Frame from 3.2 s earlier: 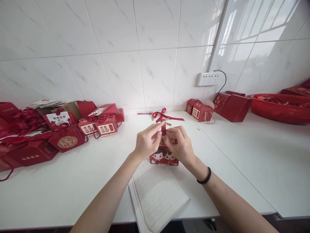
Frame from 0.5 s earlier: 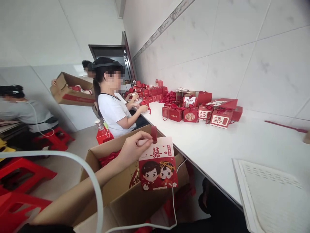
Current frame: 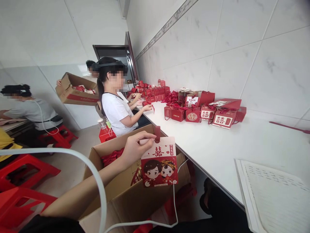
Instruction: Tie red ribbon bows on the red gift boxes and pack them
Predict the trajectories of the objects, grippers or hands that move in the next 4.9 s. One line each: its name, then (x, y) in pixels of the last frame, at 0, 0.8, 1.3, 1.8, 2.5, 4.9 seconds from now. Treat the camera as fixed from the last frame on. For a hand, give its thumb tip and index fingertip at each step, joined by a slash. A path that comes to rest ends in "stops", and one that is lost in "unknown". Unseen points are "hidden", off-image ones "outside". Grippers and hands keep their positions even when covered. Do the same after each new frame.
clear pen with black grip: hidden (309, 201) (303, 202) (297, 199) (305, 202) hidden
red gift box with cartoon couple: (159, 162) (236, 191) (232, 191) (230, 190) (236, 194) (117, 175)
left hand: (152, 139)/(155, 138) (220, 150)/(221, 143) (221, 150)/(224, 155) (227, 144)/(224, 137) (226, 150)/(241, 143) (111, 170)/(112, 164)

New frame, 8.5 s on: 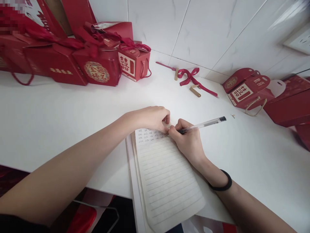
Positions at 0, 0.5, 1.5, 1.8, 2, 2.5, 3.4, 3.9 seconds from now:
clear pen with black grip: (200, 126) (199, 123) (200, 131) (195, 136) stops
red gift box with ribbon bow and gold lettering: (59, 63) (59, 63) (59, 63) (59, 63) (59, 63) (40, 54) (43, 56) (50, 58)
left hand: (168, 132)/(167, 126) (168, 133)/(167, 125) (149, 97)/(153, 95) (108, 91)/(103, 74) (79, 78)/(39, 57) (89, 77)/(34, 60) (85, 78)/(41, 63) (87, 80)/(46, 66)
right hand: (172, 129)/(182, 137) (174, 130)/(184, 135) (198, 119)/(187, 111) (198, 118)/(193, 109) (195, 118)/(190, 112) (193, 118)/(188, 115) (193, 119)/(187, 117) (192, 119)/(186, 118)

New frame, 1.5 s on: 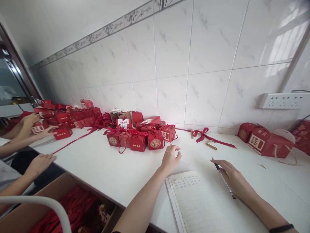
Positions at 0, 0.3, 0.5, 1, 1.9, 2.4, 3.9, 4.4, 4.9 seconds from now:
clear pen with black grip: (223, 178) (224, 185) stops
red gift box with ribbon bow and gold lettering: (138, 142) (138, 142) (138, 142) (137, 140) (137, 140) (138, 141) (173, 140) (213, 157) (202, 159)
left hand: (178, 153)/(181, 151) (155, 151)/(154, 144) (142, 146)/(132, 140) (145, 145)/(128, 141) (143, 146)/(129, 142) (144, 146)/(130, 143) (176, 153)/(160, 137) (207, 171)/(200, 155) (205, 168)/(196, 144)
right hand: (222, 169)/(210, 162) (223, 169)/(216, 160) (220, 168)/(215, 163) (219, 169)/(214, 166) (219, 169)/(214, 168) (218, 170)/(213, 169) (217, 159)/(213, 160) (232, 155)/(221, 157) (217, 161)/(215, 162)

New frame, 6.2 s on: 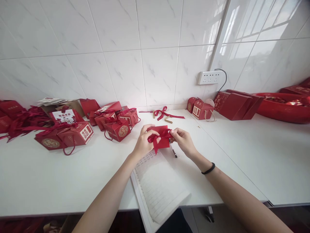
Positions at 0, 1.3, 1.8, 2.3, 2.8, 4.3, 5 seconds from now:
left hand: (158, 138)/(159, 137) (155, 135)/(155, 135) (156, 136)/(156, 135) (156, 137)/(157, 137) (155, 135)/(156, 136) stops
right hand: (170, 130)/(172, 138) (165, 145)/(169, 148) (167, 149)/(171, 150) (169, 152)/(172, 152) (172, 158)/(178, 156) (164, 143)/(157, 140) (156, 156)/(151, 156)

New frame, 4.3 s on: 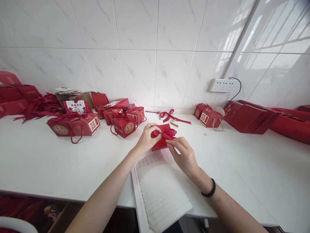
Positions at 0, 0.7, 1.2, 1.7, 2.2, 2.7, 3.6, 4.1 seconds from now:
left hand: (159, 134)/(161, 134) (161, 133)/(163, 134) (165, 138)/(164, 136) (165, 138)/(165, 138) stops
right hand: (171, 145)/(164, 141) (161, 156)/(156, 156) (173, 139)/(177, 145) (176, 137)/(180, 138) (180, 133)/(178, 130) (179, 133)/(178, 133) (178, 136)/(181, 136) (173, 145)/(179, 149)

